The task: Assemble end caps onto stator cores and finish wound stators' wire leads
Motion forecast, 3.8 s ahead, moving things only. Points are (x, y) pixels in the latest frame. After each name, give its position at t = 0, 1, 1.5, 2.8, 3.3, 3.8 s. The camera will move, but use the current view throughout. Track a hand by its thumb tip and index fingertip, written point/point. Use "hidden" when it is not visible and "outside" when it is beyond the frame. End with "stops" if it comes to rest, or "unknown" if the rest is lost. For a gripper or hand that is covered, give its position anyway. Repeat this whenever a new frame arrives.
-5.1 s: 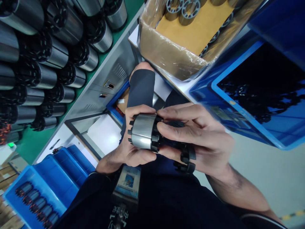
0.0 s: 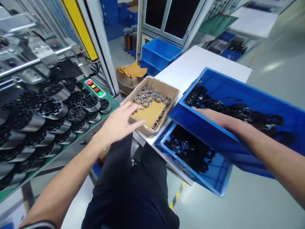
silver stator core: hidden (149, 91) (127, 146) (98, 169) (104, 168) (100, 171)
silver stator core: hidden (153, 100) (124, 163) (96, 195) (103, 196) (96, 196)
black plastic end cap: hidden (197, 107) (208, 105) (99, 173) (102, 174) (105, 173)
black plastic end cap: hidden hidden hidden (110, 181) (113, 181) (116, 182)
left hand: (143, 119)/(142, 110) (152, 100)/(152, 91) (119, 142)/(134, 133) (92, 165)/(109, 153) (95, 169)/(116, 156) (94, 175)/(111, 160)
right hand: (191, 114)/(187, 114) (197, 111)/(186, 109) (200, 109)/(204, 100) (100, 190)/(93, 164) (103, 187)/(96, 163) (102, 192)/(99, 163)

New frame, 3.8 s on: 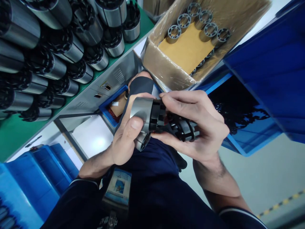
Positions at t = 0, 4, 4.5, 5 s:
silver stator core: (142, 114) (136, 119) (139, 119) (140, 119)
silver stator core: (142, 141) (157, 143) (147, 137) (142, 133)
left hand: (137, 118)/(154, 103) (151, 111)/(136, 97) unknown
right hand: (147, 137)/(157, 96) (149, 148)/(153, 126) (213, 103)/(208, 100) (200, 106)/(203, 101)

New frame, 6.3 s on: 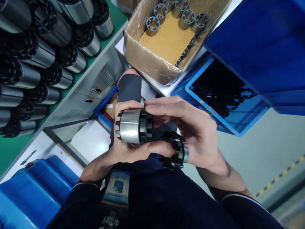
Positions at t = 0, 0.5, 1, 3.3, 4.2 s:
silver stator core: (130, 126) (119, 124) (122, 113) hidden outside
silver stator core: hidden hidden (134, 136) hidden (59, 128)
black plastic end cap: (119, 126) (107, 124) (113, 113) hidden hidden
black plastic end cap: (147, 126) (130, 124) (134, 112) hidden outside
black plastic end cap: (173, 151) (154, 151) (163, 133) hidden (71, 126)
left hand: (155, 141)/(134, 111) (111, 132)/(115, 115) (123, 112)/(127, 98) unknown
right hand: (143, 148)/(141, 110) (130, 144)/(127, 116) (142, 128)/(136, 103) (131, 153)/(115, 80) outside

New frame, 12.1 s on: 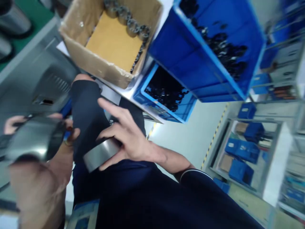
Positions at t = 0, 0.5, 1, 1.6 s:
right hand: (91, 168)/(96, 138) (153, 94)/(153, 89) (154, 94)/(157, 87) (167, 90)/(168, 80)

